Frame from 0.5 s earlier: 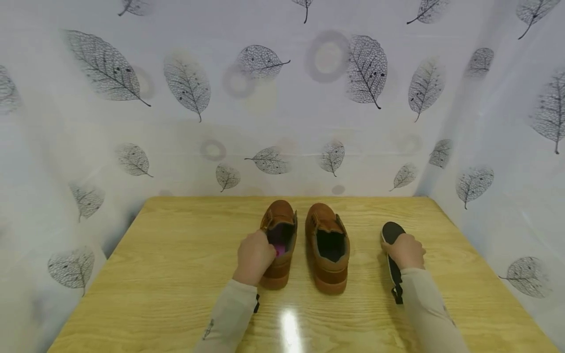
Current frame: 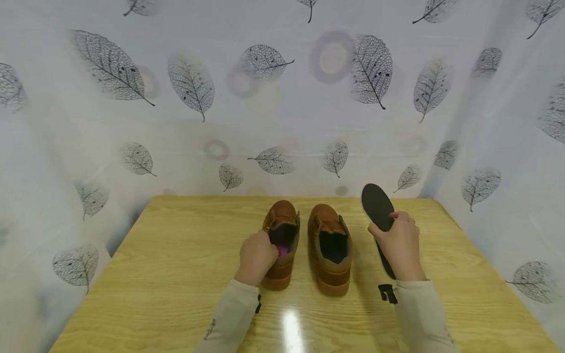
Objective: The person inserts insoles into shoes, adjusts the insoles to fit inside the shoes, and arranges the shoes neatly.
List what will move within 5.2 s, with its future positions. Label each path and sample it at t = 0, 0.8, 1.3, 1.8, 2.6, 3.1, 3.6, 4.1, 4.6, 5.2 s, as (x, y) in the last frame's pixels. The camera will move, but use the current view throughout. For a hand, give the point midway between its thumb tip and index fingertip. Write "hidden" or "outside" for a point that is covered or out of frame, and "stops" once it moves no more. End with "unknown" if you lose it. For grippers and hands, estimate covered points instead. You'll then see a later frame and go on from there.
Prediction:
black insole: (384, 229) (322, 230) (322, 239) (322, 242) (349, 256) (331, 286) (300, 268) (289, 258) (285, 254) (290, 257)
left hand: (269, 252) (269, 230) (295, 231) (299, 235) (280, 222) (281, 220) (279, 223) stops
right hand: (382, 222) (323, 238) (315, 244) (306, 239) (345, 241) (320, 264) (293, 254) (283, 242) (277, 245) (282, 262)

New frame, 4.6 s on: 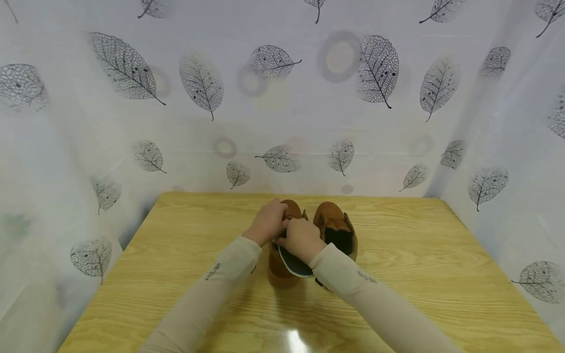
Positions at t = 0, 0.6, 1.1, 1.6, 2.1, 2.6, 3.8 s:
black insole: (291, 250) (296, 252) (290, 245) (291, 241) (290, 238) (287, 242) hidden
right hand: (283, 241) (288, 257) (278, 245) (286, 261) (291, 254) (286, 245) (289, 250)

